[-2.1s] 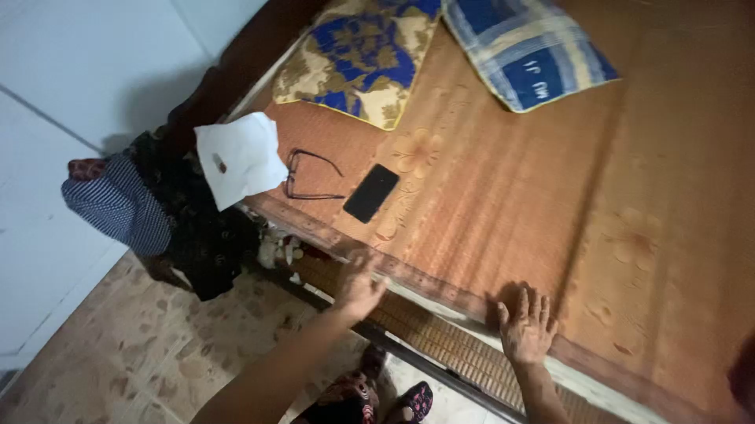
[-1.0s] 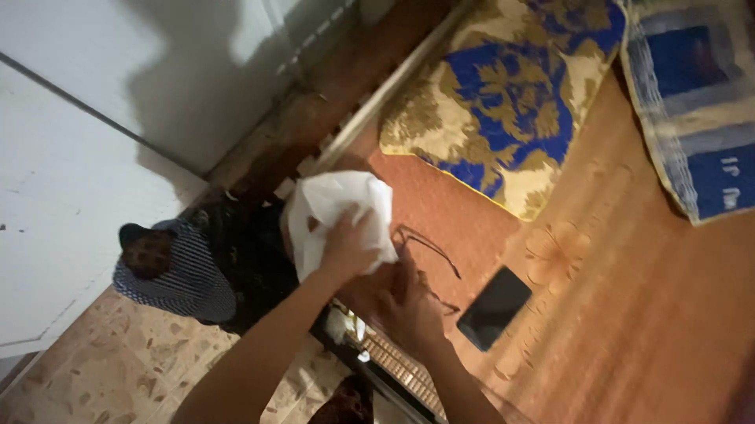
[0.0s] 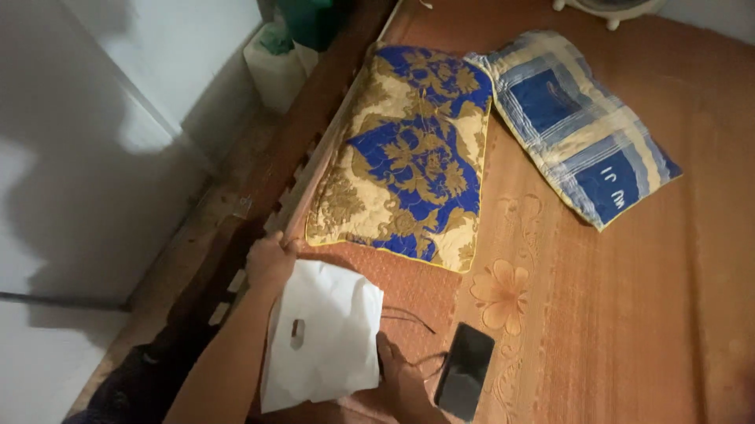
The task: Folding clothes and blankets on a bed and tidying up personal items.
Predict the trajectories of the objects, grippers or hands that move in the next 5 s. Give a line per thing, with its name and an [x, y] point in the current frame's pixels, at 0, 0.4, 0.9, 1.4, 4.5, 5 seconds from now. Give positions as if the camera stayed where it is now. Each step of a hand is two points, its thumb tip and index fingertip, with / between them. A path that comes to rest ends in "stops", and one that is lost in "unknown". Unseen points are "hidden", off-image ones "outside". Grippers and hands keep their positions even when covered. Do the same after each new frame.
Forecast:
eyeglasses: [403, 337] [387, 335] [398, 338] outside hidden hidden
blue plaid pillow: [574, 125] [574, 125] [574, 125] [574, 125] [574, 125] [536, 137]
left hand: [292, 245]/[282, 249] [275, 245]/[265, 249] [375, 342]/[355, 315] [412, 411]/[414, 403] [499, 300]/[461, 272] [459, 299]/[427, 275]
right hand: [353, 385]/[382, 334] [357, 358]/[357, 330] [396, 362]/[384, 343] [478, 411]/[488, 364] [556, 280]/[573, 260] [559, 228]/[552, 233]

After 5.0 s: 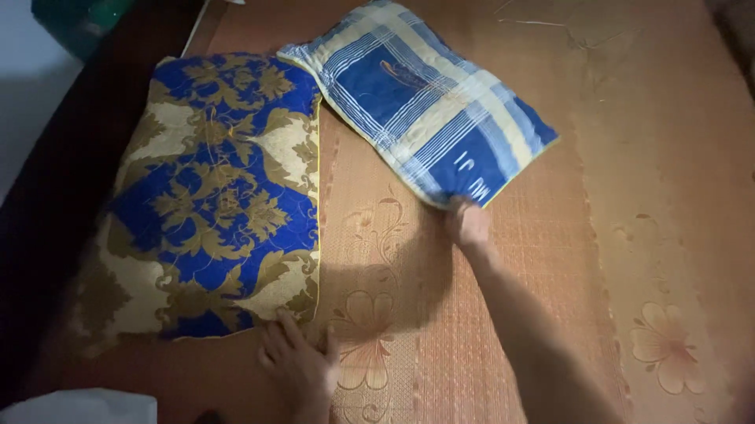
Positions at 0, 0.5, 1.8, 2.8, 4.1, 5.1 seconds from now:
blue plaid pillow: [422, 106] [417, 299] [418, 210] stops
green wire hanger: hidden hidden hidden hidden outside [707, 185]
left hand: [331, 328]/[282, 311] [317, 306]/[286, 287] [441, 319]/[421, 285] [479, 212]/[465, 183] [460, 217]/[444, 193] [448, 215]/[439, 197]
right hand: [456, 208]/[453, 214] [485, 328]/[529, 295] [513, 311]/[539, 286] [583, 104]/[604, 84] [685, 177]/[714, 163] [669, 242]/[681, 237]

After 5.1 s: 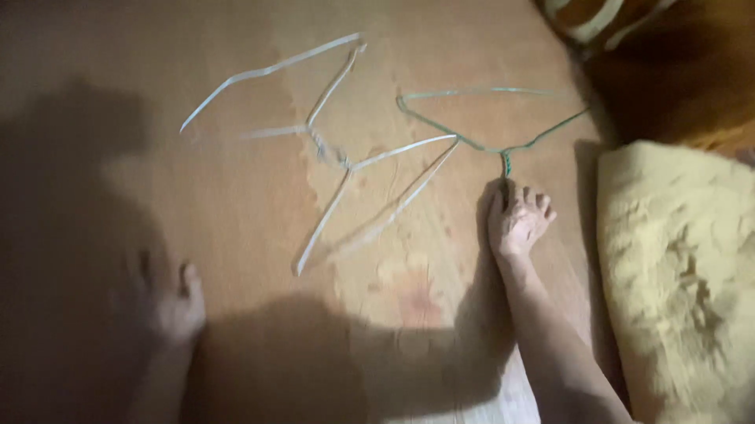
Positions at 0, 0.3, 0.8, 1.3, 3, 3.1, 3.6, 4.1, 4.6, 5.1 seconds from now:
white wire hanger: [283, 92] [283, 92] [283, 92] [283, 92] [253, 321] [236, 333] outside outside outside outside
white wire hanger: [372, 194] [372, 194] [372, 194] [391, 192] outside outside outside outside outside outside
green wire hanger: [501, 120] [495, 153] [452, 248] [444, 264] outside outside outside outside outside [327, 392]
left hand: [188, 260]/[155, 244] [310, 283]/[283, 244] [328, 318]/[318, 296] [353, 295]/[330, 250] outside outside outside outside outside outside
right hand: [499, 194]/[511, 183] [487, 231]/[498, 217] [470, 313]/[473, 300] [462, 325]/[466, 308] [258, 397]/[262, 397] outside outside outside outside outside/[350, 391]

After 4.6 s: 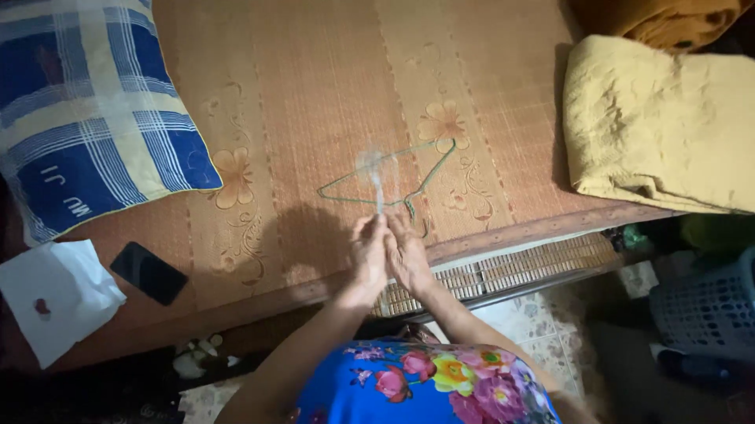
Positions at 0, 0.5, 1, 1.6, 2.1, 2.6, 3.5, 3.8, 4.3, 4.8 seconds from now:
white wire hanger: [380, 194] [320, 207] [431, 185] [552, 277] [717, 399] outside outside outside outside outside
white wire hanger: [377, 194] [313, 203] [421, 177] [543, 263] [701, 385] outside outside outside outside outside
green wire hanger: [393, 177] [396, 182] [460, 195] [558, 287] [717, 405] outside outside outside outside outside
yellow blanket: [663, 124] [663, 124] [663, 124] [663, 124] [663, 124] [663, 124] [663, 124] [663, 124] [663, 124] outside
left hand: [380, 213]/[384, 215] [327, 247]/[330, 242] [426, 216]/[424, 210] [512, 312]/[516, 311] [599, 422]/outside outside outside [734, 333]/[742, 329] [745, 248]/[740, 218] [688, 208]/[698, 165]
right hand: [381, 222]/[375, 209] [425, 228]/[406, 197] [453, 208]/[448, 206] [521, 293]/[524, 291] [679, 411]/[674, 401] outside outside outside outside outside

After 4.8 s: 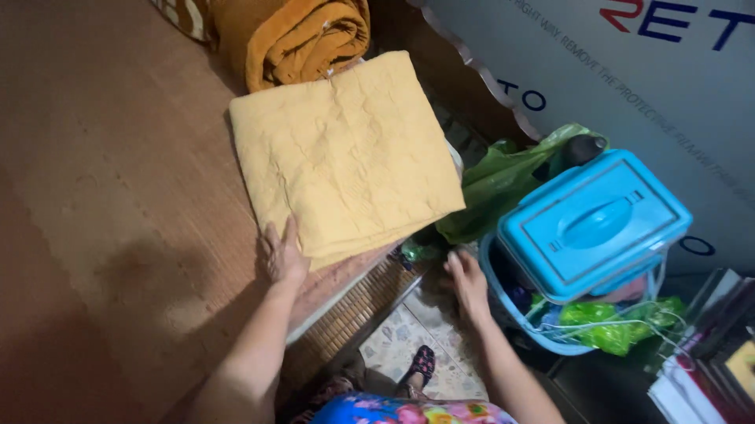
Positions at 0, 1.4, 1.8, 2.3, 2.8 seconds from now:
yellow blanket: [344, 159] [311, 165] [284, 178] [255, 202] [165, 211]
left hand: [310, 259]/[293, 215] [322, 142]/[321, 145] [87, 194]/[84, 208] [17, 314]/[23, 327] outside
right hand: [457, 256]/[463, 253] [324, 183]/[336, 184] [395, 164]/[416, 164] [302, 122]/[301, 141] outside

